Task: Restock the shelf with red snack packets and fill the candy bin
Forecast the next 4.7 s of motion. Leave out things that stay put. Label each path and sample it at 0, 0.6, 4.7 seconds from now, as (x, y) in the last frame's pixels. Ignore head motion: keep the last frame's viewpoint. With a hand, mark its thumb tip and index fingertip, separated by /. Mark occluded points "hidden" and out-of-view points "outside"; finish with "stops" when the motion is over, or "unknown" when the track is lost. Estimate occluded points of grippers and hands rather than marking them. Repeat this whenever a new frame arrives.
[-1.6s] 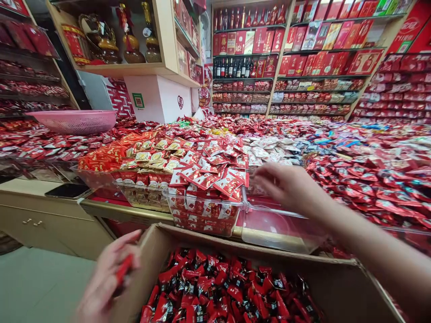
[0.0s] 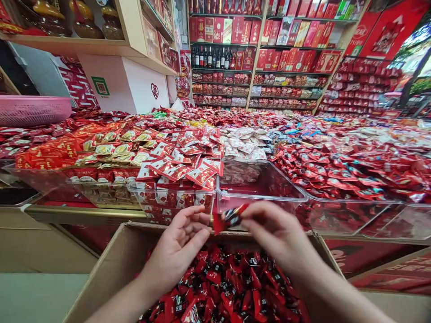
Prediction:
red and black candy packet: (230, 218) (233, 182) hidden
left hand: (203, 233)/(204, 212) (177, 238)/(187, 225) (222, 242)/(218, 235)
right hand: (247, 218)/(246, 214) (243, 191)/(238, 189) (368, 310)/(358, 281)

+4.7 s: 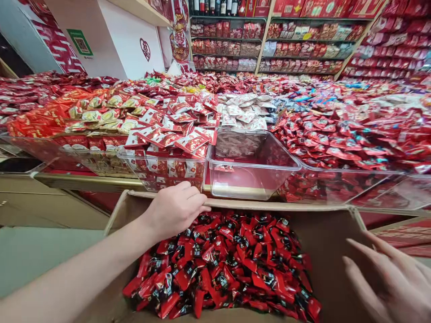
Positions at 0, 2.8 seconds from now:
left hand: (207, 206)/(204, 201) (214, 250)/(218, 249)
right hand: (331, 260)/(329, 239) (234, 169)/(239, 165)

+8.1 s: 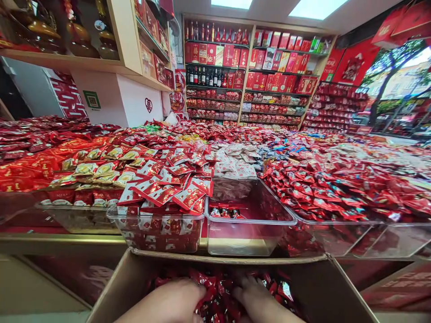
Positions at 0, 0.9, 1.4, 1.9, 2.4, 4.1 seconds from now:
left hand: outside/(203, 305) (230, 256)/(233, 259) (234, 275)/(230, 248) (235, 280)/(232, 270) outside outside/(239, 301)
right hand: (243, 321)/(234, 298) (249, 287)/(233, 275) (257, 273)/(257, 257) (249, 275)/(246, 272) (248, 206)/(245, 206) (252, 317)/(251, 310)

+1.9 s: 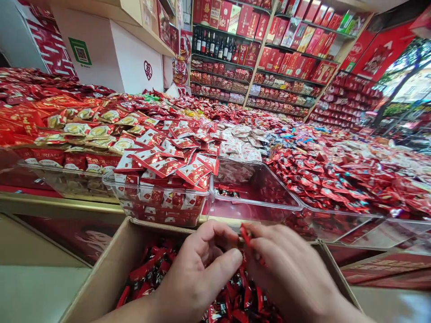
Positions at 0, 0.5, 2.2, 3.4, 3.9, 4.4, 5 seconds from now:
red and black candy packet: hidden hidden (237, 271) (250, 171) (230, 190) (216, 204) (217, 210)
left hand: (240, 255)/(236, 247) (239, 299)/(251, 299) (228, 292)/(231, 272) (236, 286)/(238, 284) (219, 322)/outside (212, 316)/(210, 314) outside/(203, 313)
right hand: (253, 252)/(249, 249) (249, 189)/(245, 188) (243, 286)/(241, 280) (252, 173)/(257, 178) unknown

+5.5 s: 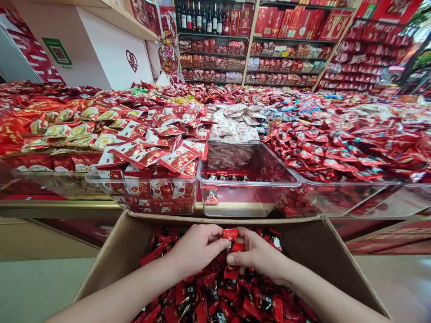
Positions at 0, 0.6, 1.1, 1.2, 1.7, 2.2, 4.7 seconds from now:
red and black candy packet: (230, 237) (233, 238) (236, 232) (238, 231) (235, 234) (231, 230) (223, 195)
left hand: (230, 241)/(231, 247) (236, 254)/(231, 246) (233, 248)/(223, 245) (230, 236)/(227, 239) (234, 247)/(230, 230) (234, 240)/(223, 245) (212, 280)/(214, 285)
right hand: (228, 261)/(225, 241) (236, 253)/(232, 245) (243, 237)/(238, 231) (243, 236)/(240, 230) (245, 229)/(241, 237) (233, 268)/(228, 245) (231, 277)/(223, 272)

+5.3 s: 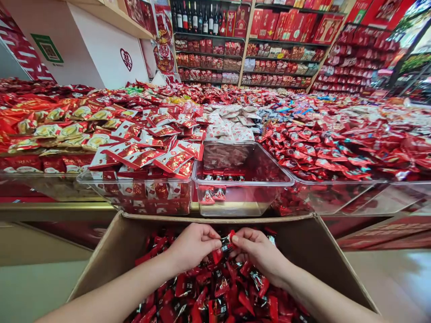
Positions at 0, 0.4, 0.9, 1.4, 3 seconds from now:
red and black candy packet: (225, 245) (227, 243) (225, 250) (234, 167) (231, 198)
left hand: (225, 244)/(221, 244) (224, 235)/(229, 247) (233, 260)/(229, 238) (229, 283)/(232, 279) (190, 318)/(200, 311)
right hand: (234, 238)/(234, 242) (234, 250)/(232, 246) (230, 269)/(240, 262) (236, 169)/(247, 166) unknown

